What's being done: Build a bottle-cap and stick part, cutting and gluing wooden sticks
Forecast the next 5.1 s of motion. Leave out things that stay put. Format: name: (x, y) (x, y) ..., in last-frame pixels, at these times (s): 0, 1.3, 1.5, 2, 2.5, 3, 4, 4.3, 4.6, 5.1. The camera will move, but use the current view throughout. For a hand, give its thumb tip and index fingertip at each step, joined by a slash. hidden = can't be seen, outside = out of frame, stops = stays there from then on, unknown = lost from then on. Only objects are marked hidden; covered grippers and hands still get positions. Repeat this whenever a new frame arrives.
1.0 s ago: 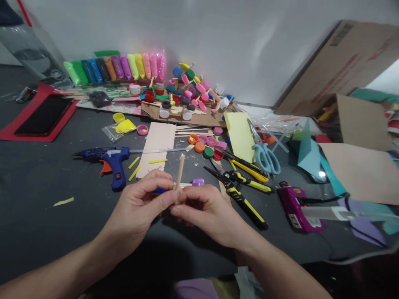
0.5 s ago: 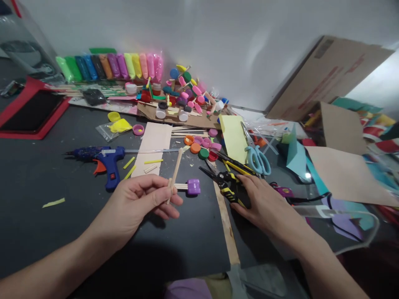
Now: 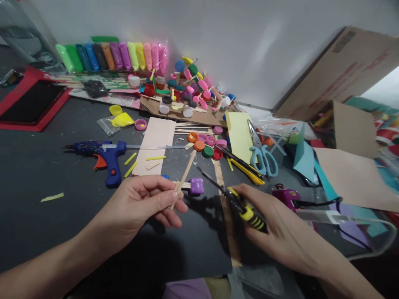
wooden craft stick: (184, 179) (188, 184) (189, 184) (189, 185) (188, 182) stops
black and yellow snips: (237, 203) (214, 209) (214, 208) (216, 209) (213, 208) stops
left hand: (185, 191)/(182, 198) (186, 196)/(184, 206) (186, 197)/(183, 209) (186, 198)/(184, 212) (186, 197)/(176, 200) (184, 193)/(181, 204) (183, 191)/(178, 204) (182, 193)/(179, 209) (181, 190)/(181, 209) (180, 189)/(179, 206)
right hand: (248, 220)/(227, 193) (222, 228)/(203, 201) (223, 228)/(204, 207) (229, 230)/(207, 206) (225, 228)/(207, 208) (219, 226)/(207, 212) (215, 225)/(210, 216) (219, 227)/(210, 214) (214, 226)/(207, 211) (212, 223)/(207, 211)

